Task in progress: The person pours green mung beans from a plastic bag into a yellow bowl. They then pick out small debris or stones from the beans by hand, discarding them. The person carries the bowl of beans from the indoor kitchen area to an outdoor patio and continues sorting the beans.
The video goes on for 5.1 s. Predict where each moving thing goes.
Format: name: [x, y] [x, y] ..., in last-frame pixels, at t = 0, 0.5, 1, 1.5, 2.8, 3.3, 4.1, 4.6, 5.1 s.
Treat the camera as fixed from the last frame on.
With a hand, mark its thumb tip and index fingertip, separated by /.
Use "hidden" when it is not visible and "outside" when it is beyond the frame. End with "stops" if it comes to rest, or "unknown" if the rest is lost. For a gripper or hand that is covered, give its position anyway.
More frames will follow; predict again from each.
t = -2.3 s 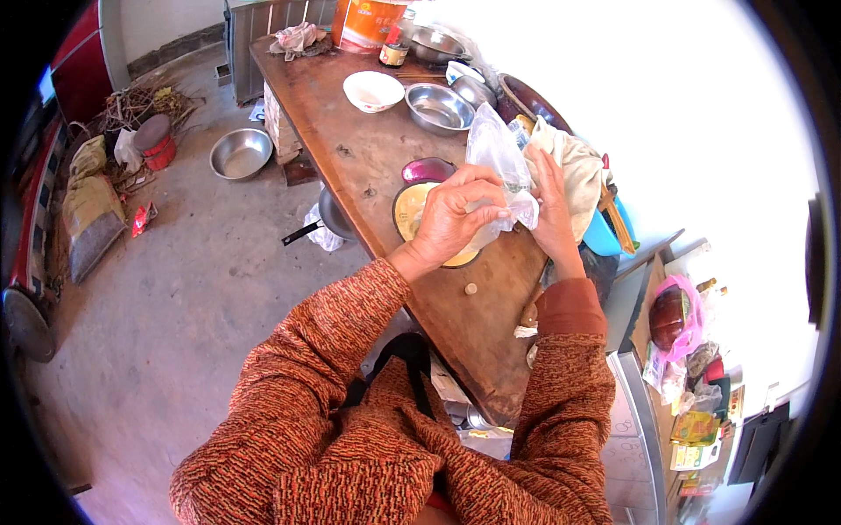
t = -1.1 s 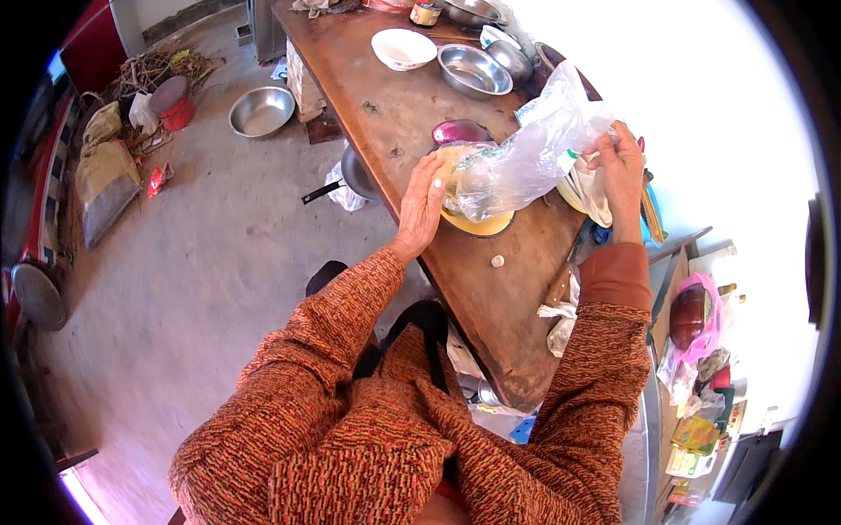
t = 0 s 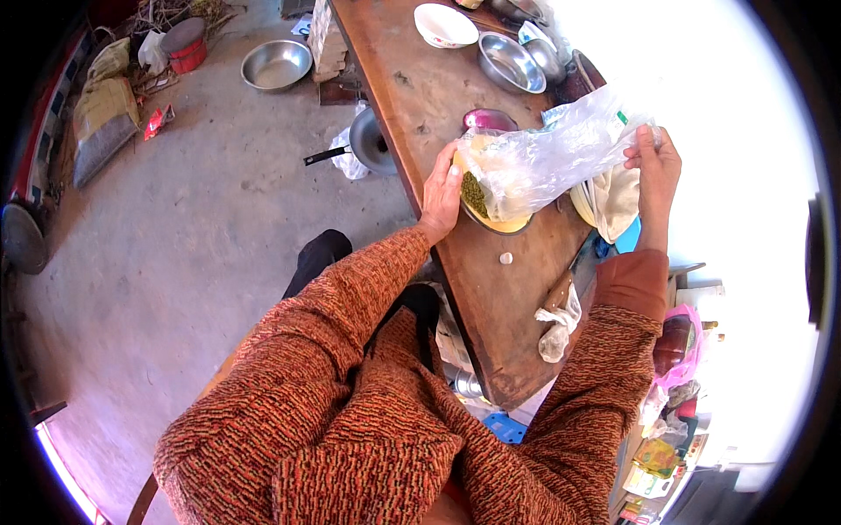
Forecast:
clear plastic bag: [552, 157] [548, 153] [546, 155] [553, 159] [568, 169] [577, 180] [586, 184] [549, 194] [576, 194]
yellow enamel bowl with dark rim: [494, 189] [489, 188] [492, 187] [496, 190] [499, 193] [500, 194] [506, 194] [495, 189] [513, 193]
left hand: [456, 165]/[456, 143] [452, 164]/[454, 142] [453, 165]/[454, 144] [456, 167]/[459, 146] [479, 194]/[475, 187] [475, 185]/[472, 179] [482, 186]/[476, 170] [482, 196]/[473, 164] [488, 190]/[481, 166]
right hand: [641, 124]/[632, 131] [638, 127]/[628, 136] [632, 133]/[628, 144] [629, 145]/[629, 146] [663, 165]/[653, 173] [686, 192]/[675, 195] [696, 214]/[677, 212] [692, 210]/[674, 207] [694, 200]/[677, 196]

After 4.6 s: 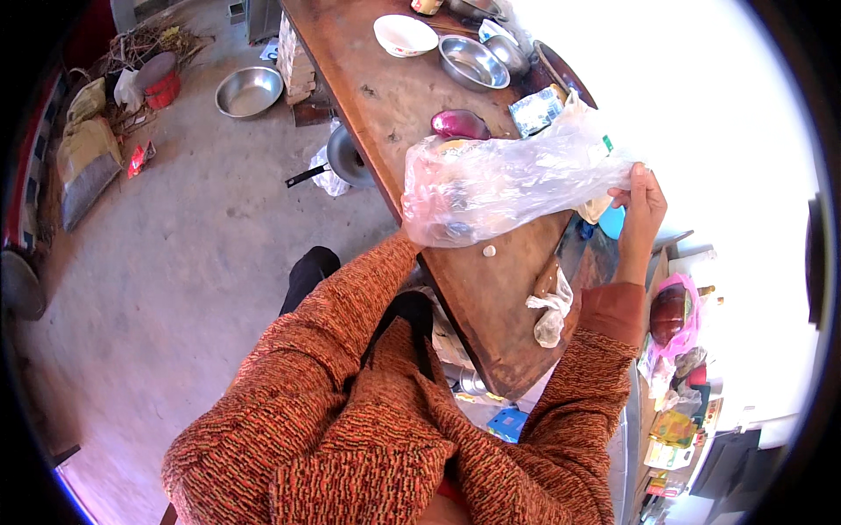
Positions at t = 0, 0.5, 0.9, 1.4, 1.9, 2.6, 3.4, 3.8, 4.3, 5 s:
clear plastic bag: [515, 181] [537, 177] [562, 192] [551, 202] [559, 182] [666, 223] [658, 243] [639, 156] [598, 194] [679, 211]
yellow enamel bowl with dark rim: [463, 184] [477, 185] [478, 186] [487, 181] [481, 181] [493, 188] [498, 187] [495, 184] [486, 183] [498, 183]
green mung beans: [425, 193] [425, 193] [425, 193] [425, 193] [425, 193] [425, 193] [555, 210] [543, 200] [541, 204] [553, 201]
left hand: [452, 192]/[441, 163] [456, 185]/[447, 164] [454, 186]/[450, 167] [468, 184]/[461, 165] [458, 181]/[453, 162] [468, 184]/[464, 164] [472, 181]/[455, 154] [468, 178]/[449, 149] [464, 180]/[447, 152] [471, 176]/[457, 151]
right hand: [658, 175]/[640, 175] [655, 163]/[639, 163] [669, 176]/[664, 169] [644, 174]/[648, 164] [654, 175]/[655, 169] [727, 267]/[733, 262] [689, 273]/[692, 265] [712, 210]/[710, 198] [672, 181]/[673, 175] [742, 251]/[749, 250]

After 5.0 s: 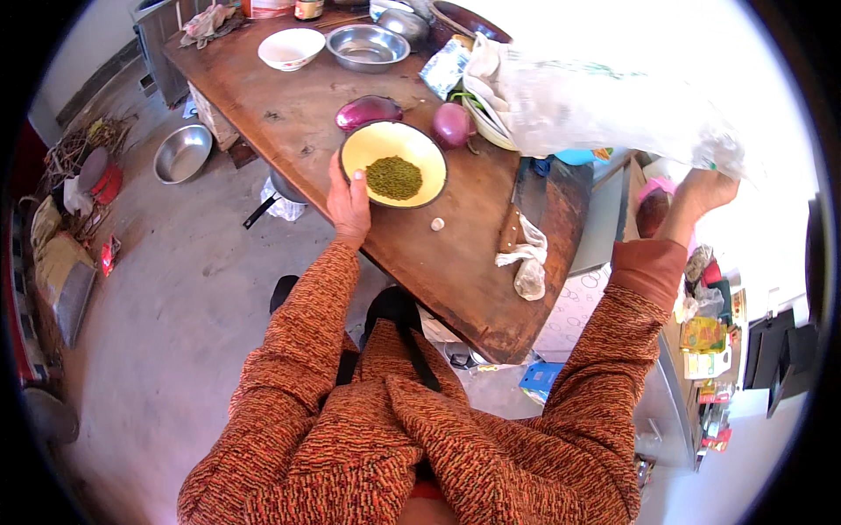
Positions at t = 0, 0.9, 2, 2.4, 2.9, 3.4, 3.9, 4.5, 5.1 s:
clear plastic bag: [618, 115] [573, 213] [583, 212] [564, 184] [565, 195] [565, 195] [550, 179] [526, 170] [517, 170]
yellow enamel bowl with dark rim: [393, 164] [395, 158] [397, 166] [418, 160] [428, 163] [430, 162] [420, 144] [405, 125] [393, 118]
green mung beans: [393, 177] [395, 173] [397, 176] [421, 170] [434, 172] [436, 172] [424, 151] [407, 129] [394, 123]
left hand: [359, 170]/[340, 150] [359, 166]/[341, 145] [350, 175]/[345, 151] [375, 163]/[373, 142] [388, 165]/[384, 145] [389, 165]/[384, 145] [378, 148]/[374, 128] [367, 127]/[359, 116] [357, 122]/[350, 114]
right hand: [712, 139]/[721, 135] [555, 263]/[562, 244] [552, 262]/[565, 250] [550, 207]/[558, 202] [609, 238]/[602, 234] [597, 239]/[605, 237] [567, 136]/[568, 134] [524, 94]/[523, 97] [515, 93]/[515, 97]

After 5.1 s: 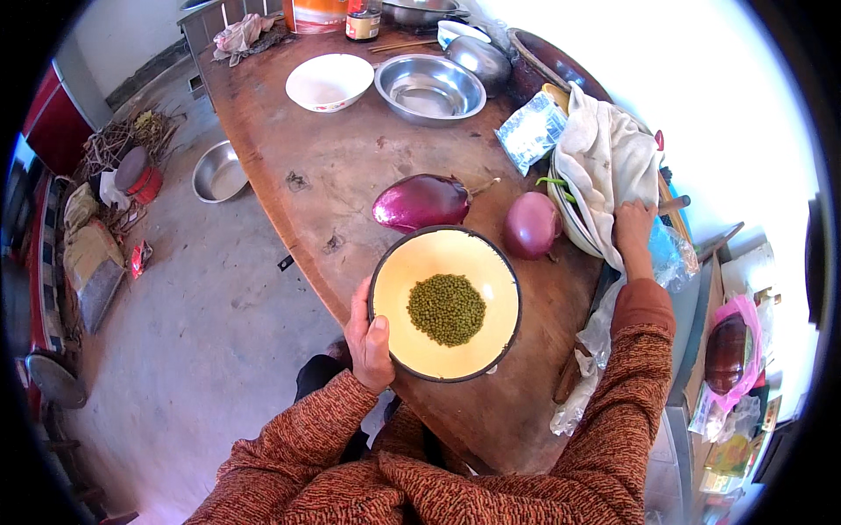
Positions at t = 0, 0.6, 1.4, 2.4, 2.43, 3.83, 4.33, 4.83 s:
clear plastic bag: [599, 328] [646, 276] stops
yellow enamel bowl with dark rim: [444, 303] [433, 312] [373, 312] [327, 304] [326, 306] [341, 326] [358, 343] [382, 404]
purple eggplant: [422, 202] [422, 202] [422, 202] [422, 202] [422, 202] [349, 158] [351, 186] [351, 186]
green mung beans: [445, 310] [433, 317] [366, 317] [324, 305] [323, 306] [334, 332] [352, 350] [378, 413]
left hand: [381, 316]/[376, 275] [370, 321]/[365, 281] [331, 323]/[324, 281] [308, 317]/[301, 277] [308, 318]/[300, 278] [310, 334]/[300, 293] [319, 345]/[311, 305] [321, 397]/[318, 359]
right hand: [623, 213]/[620, 218] [629, 199]/[633, 201] [409, 176]/[421, 172] [322, 190]/[327, 186] [323, 190]/[328, 186] [333, 196]/[351, 162] [379, 205]/[387, 157] [500, 424]/[507, 408]

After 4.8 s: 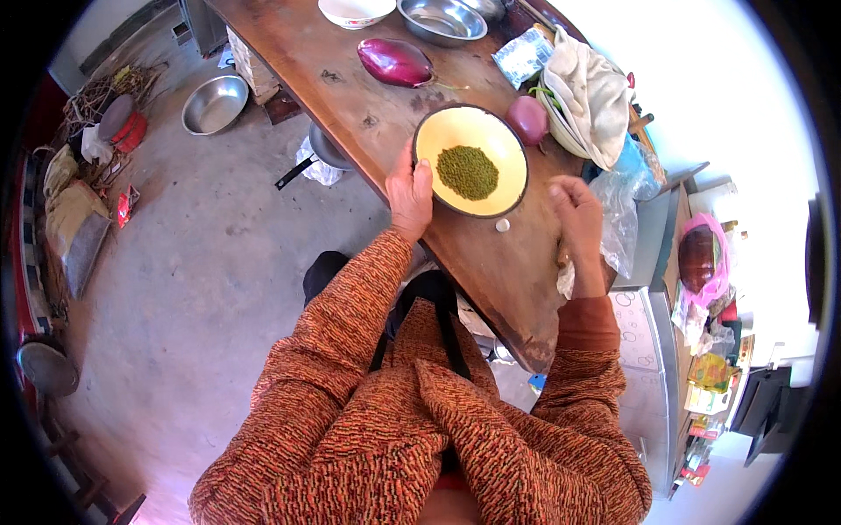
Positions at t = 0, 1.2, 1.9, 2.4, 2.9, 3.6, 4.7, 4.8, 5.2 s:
yellow enamel bowl with dark rim: [470, 161] [290, 272] [309, 306] [342, 326] [317, 355] [296, 388] [290, 381] [286, 374] [270, 361]
green mung beans: [467, 172] [277, 293] [286, 318] [313, 338] [325, 369] [297, 403] [289, 397] [287, 391] [272, 378]
left hand: [421, 160]/[416, 136] [260, 339]/[249, 301] [262, 376]/[280, 304] [291, 369]/[304, 302] [239, 388]/[289, 311] [217, 428]/[264, 333] [227, 417]/[266, 339] [224, 412]/[263, 335] [208, 403]/[246, 322]
right hand: [549, 189]/[550, 182] [489, 262]/[493, 233] [382, 331]/[378, 278] [337, 357]/[305, 333] [350, 333]/[326, 322] [331, 396]/[297, 383] [292, 387]/[302, 381] [297, 376]/[306, 378] [317, 335]/[316, 349]

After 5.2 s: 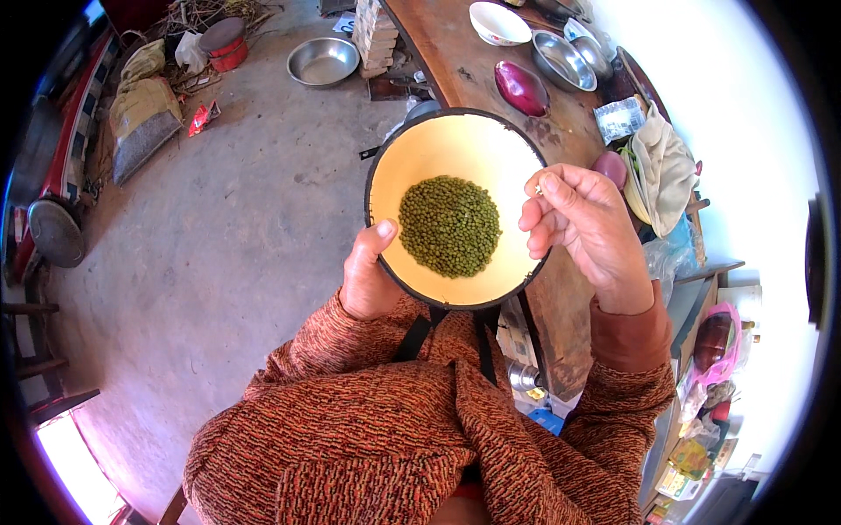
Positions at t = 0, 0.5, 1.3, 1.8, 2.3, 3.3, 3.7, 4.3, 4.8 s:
yellow enamel bowl with dark rim: [459, 209] [382, 161] [431, 190] [443, 207] [439, 206] [459, 218] stops
green mung beans: [448, 226] [378, 182] [417, 212] [439, 230] [434, 230] [432, 246] [430, 248] [432, 250] [438, 243]
left hand: [386, 217]/[426, 184] [305, 191]/[336, 158] [344, 219]/[393, 169] [360, 224]/[416, 184] [344, 238]/[402, 181] [376, 259]/[422, 205] stops
right hand: [549, 174]/[528, 195] [554, 184]/[544, 192] [458, 257]/[428, 187] [497, 195]/[482, 186] [516, 174]/[486, 165] [459, 220]/[453, 199] [457, 217]/[444, 204] [455, 224]/[447, 216] [467, 205]/[470, 196]

